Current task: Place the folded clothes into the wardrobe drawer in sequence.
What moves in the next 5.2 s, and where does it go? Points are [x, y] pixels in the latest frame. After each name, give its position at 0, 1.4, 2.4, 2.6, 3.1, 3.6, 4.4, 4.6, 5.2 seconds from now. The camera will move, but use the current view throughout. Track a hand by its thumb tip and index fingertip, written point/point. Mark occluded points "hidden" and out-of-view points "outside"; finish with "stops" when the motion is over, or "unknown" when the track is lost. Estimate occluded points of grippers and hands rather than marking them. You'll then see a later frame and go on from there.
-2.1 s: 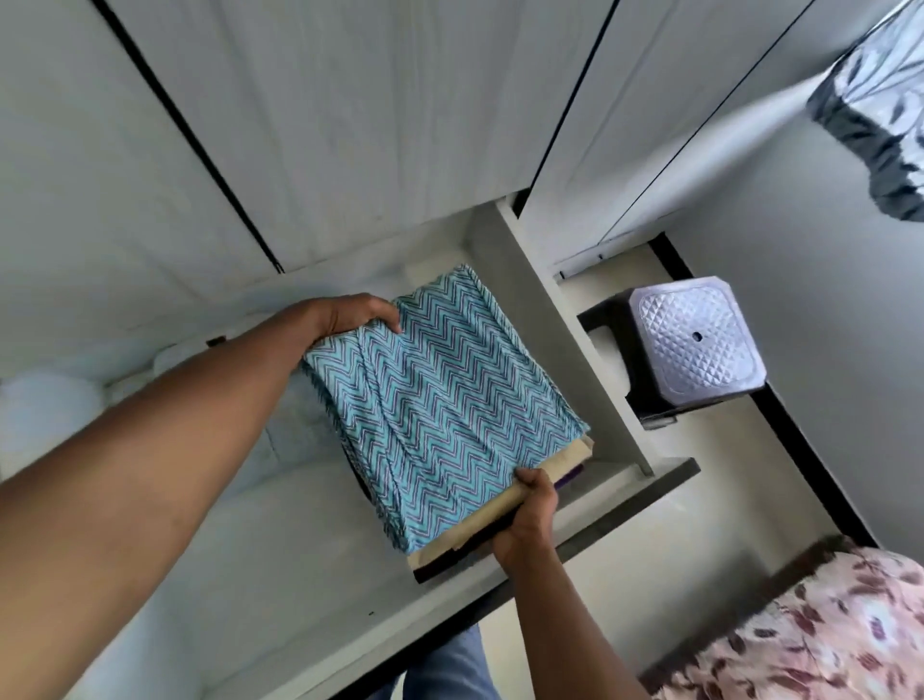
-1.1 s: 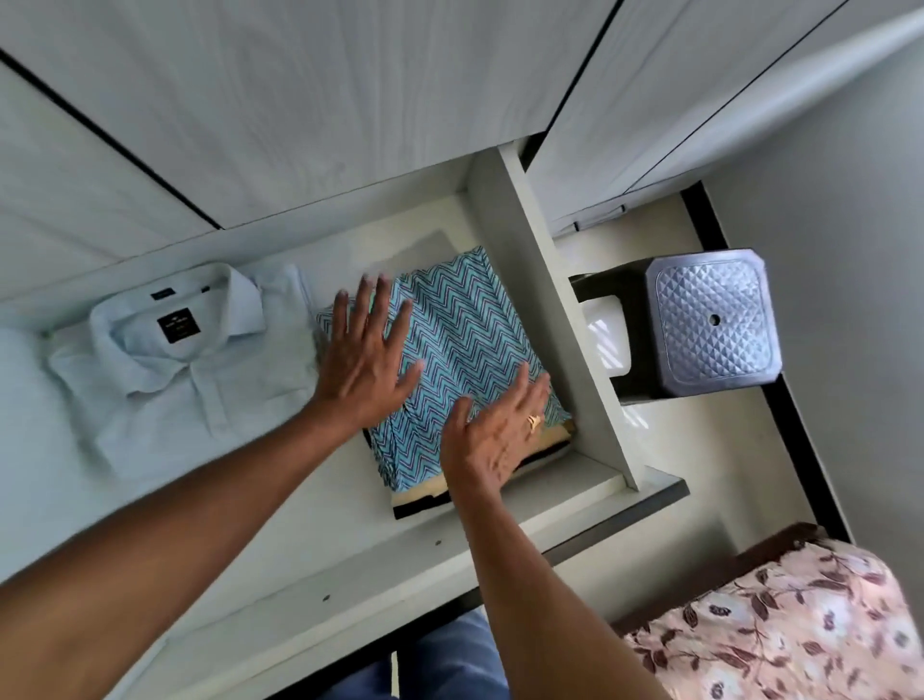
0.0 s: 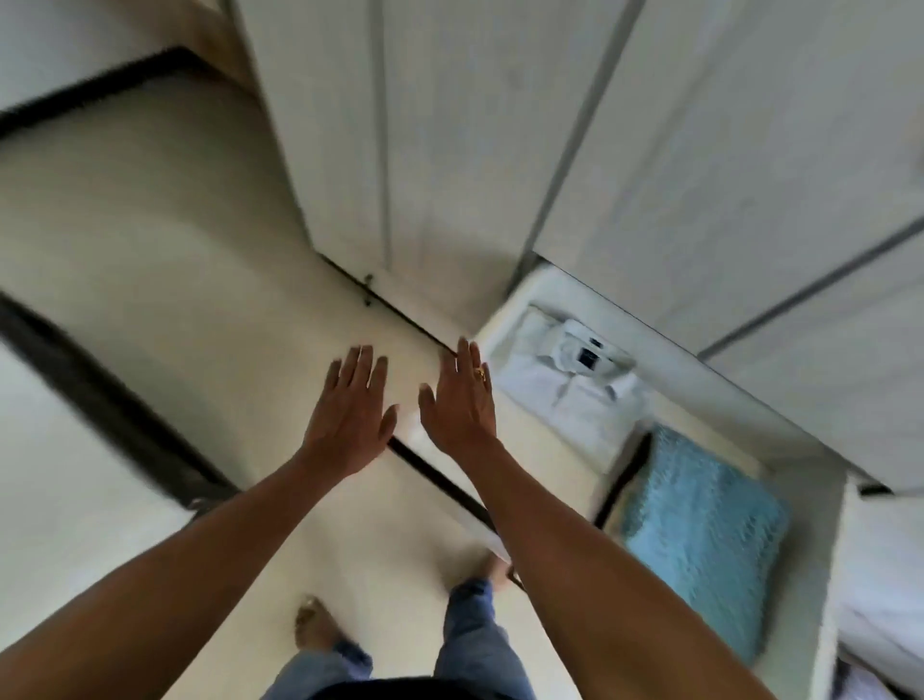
left hand: [383, 414]/[370, 369] outside outside outside outside outside outside outside outside
right hand: [418, 391]/[435, 355] outside outside outside outside [6, 441]/[48, 437] outside/[31, 558] outside/[31, 558] outside/[6, 510]

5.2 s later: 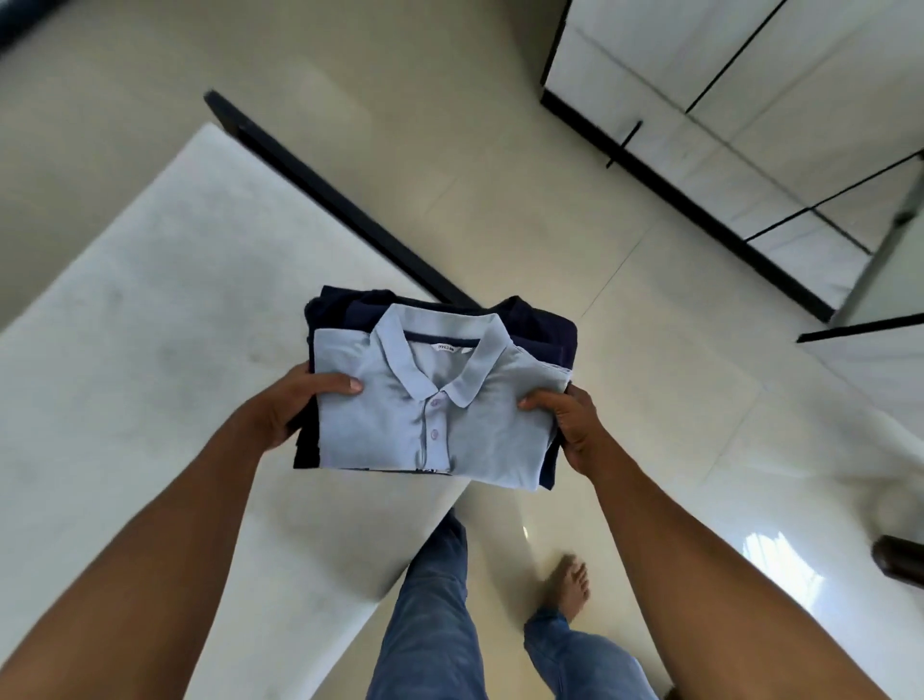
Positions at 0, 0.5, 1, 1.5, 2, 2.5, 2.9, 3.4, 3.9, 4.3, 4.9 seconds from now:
folded shirt stack with light blue polo on top: [436, 390] outside outside outside outside outside stops
left hand: [366, 391]/[371, 368] [910, 499]/[788, 418] outside outside outside outside outside outside outside outside outside
right hand: [527, 412]/[527, 390] outside outside outside outside outside outside outside outside outside outside

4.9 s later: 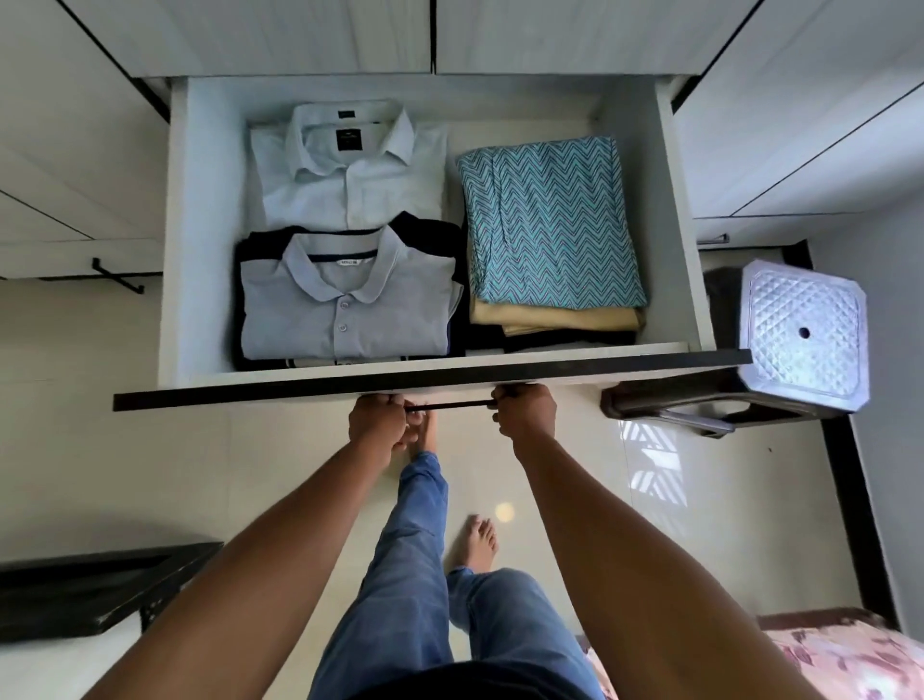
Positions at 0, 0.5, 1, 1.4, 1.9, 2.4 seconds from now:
white wardrobe drawer with black handle: [433, 245] [433, 245] [421, 176] [416, 145] [416, 123] [420, 117]
left hand: [396, 398]/[407, 410] [392, 334]/[404, 347] [388, 261]/[400, 277] [386, 199]/[397, 216] [384, 151]/[396, 170] [384, 134]/[397, 150]
right hand: [503, 401]/[492, 405] [497, 331]/[491, 344] [486, 259]/[479, 267] [484, 196]/[475, 207] [478, 148]/[471, 161] [478, 134]/[469, 142]

